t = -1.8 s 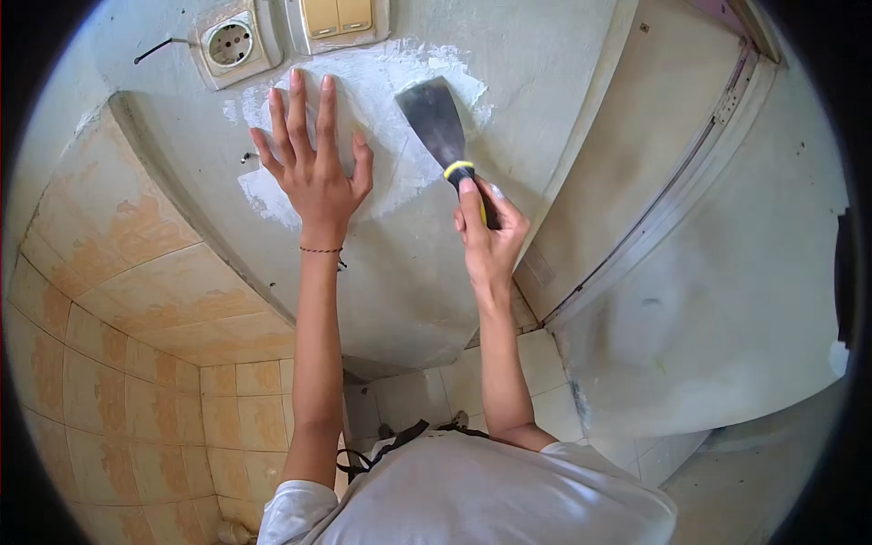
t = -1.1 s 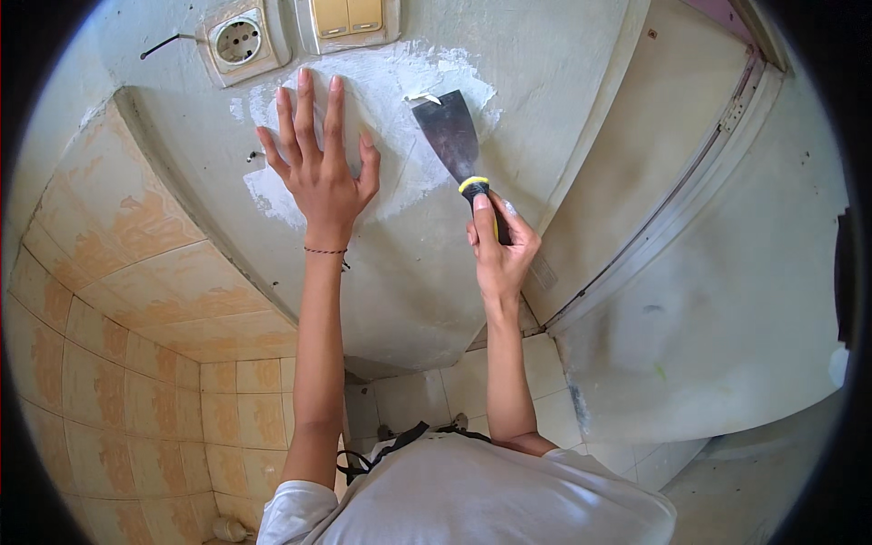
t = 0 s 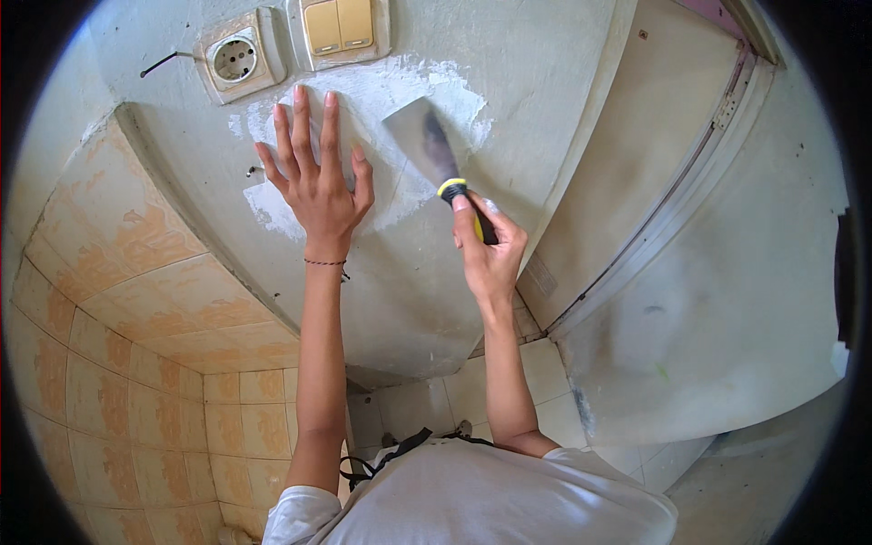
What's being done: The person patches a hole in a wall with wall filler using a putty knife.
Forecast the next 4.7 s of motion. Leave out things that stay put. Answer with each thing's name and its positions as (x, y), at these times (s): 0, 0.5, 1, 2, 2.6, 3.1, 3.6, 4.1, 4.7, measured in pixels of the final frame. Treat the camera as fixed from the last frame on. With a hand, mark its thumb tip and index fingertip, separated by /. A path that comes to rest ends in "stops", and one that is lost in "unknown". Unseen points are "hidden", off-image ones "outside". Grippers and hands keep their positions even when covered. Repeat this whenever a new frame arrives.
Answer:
putty knife with black and yellow handle: (443, 174) (467, 175) (456, 171) (462, 179) (456, 174) (464, 184) (458, 181) (462, 186) (460, 178)

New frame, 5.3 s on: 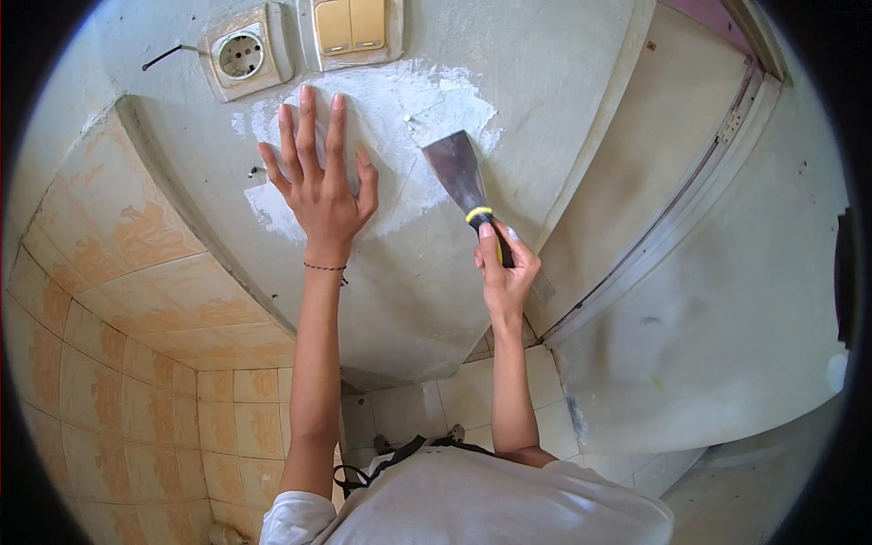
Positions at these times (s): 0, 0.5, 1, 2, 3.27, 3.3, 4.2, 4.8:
putty knife with black and yellow handle: (473, 200) (467, 194) (460, 187) (470, 190) (461, 176) (462, 180) (471, 192) (474, 201)

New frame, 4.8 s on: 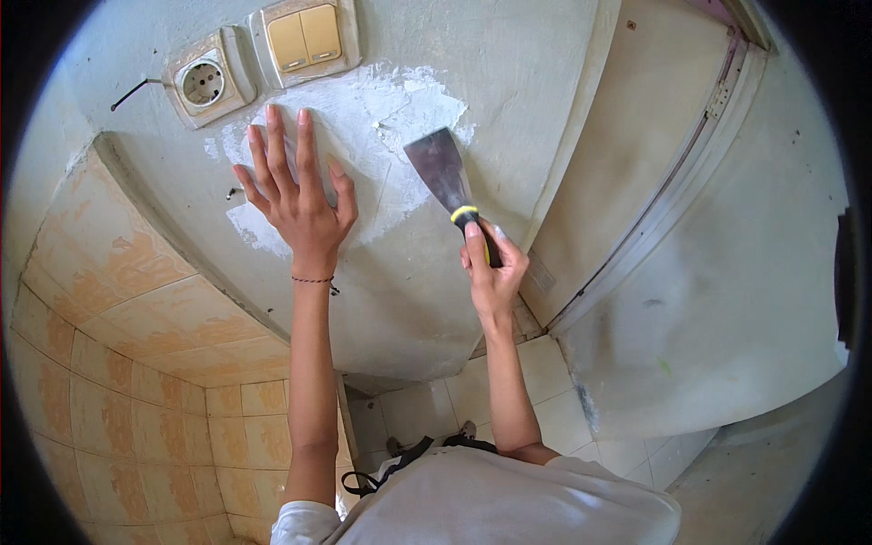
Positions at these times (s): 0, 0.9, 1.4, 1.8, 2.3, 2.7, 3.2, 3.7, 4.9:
putty knife with black and yellow handle: (456, 199) (442, 172) (440, 184) (437, 188) (419, 211) (450, 191) (435, 192) (440, 183) (442, 189)
right hand: (467, 224)/(462, 214) (458, 203)/(452, 193) (453, 211)/(448, 200) (447, 216)/(442, 207) (432, 235)/(414, 253) (461, 216)/(432, 239) (443, 218)/(419, 240) (447, 213)/(423, 234) (449, 214)/(427, 236)

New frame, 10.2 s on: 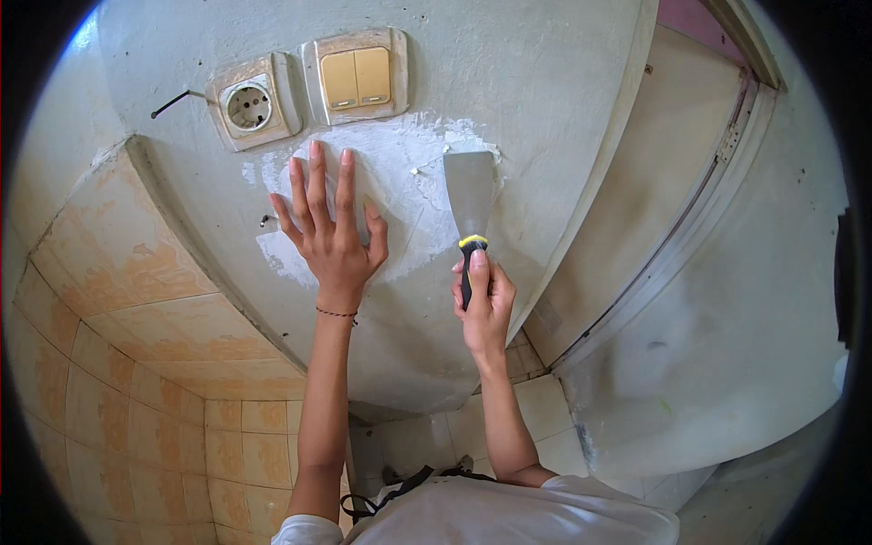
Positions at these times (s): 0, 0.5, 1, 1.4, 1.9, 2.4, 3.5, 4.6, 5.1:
putty knife with black and yellow handle: (471, 228) (474, 219) (474, 230) (475, 230) (471, 227) (473, 227) (476, 225) (480, 218) (483, 210)
right hand: (479, 252)/(456, 273) (481, 245)/(458, 267) (481, 251)/(458, 273) (481, 252)/(458, 274) (477, 249)/(458, 272) (480, 249)/(459, 272) (484, 246)/(465, 269) (485, 241)/(462, 265) (494, 233)/(468, 258)

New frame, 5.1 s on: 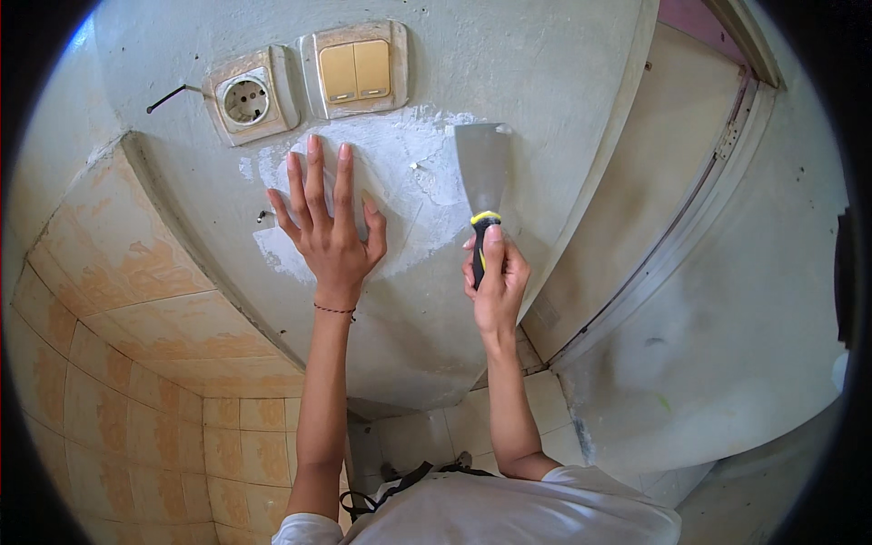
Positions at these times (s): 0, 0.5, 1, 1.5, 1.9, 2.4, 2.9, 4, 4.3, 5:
putty knife with black and yellow handle: (484, 206) (477, 227) (486, 206) (521, 222) (512, 209) (499, 210) (479, 214) (522, 217) (526, 214) (469, 228)
right hand: (495, 229)/(469, 253) (485, 249)/(462, 275) (499, 229)/(470, 256) (528, 242)/(493, 260) (517, 231)/(491, 248) (511, 231)/(487, 253) (501, 235)/(479, 258) (506, 234)/(486, 259) (512, 233)/(489, 253) (477, 250)/(465, 277)

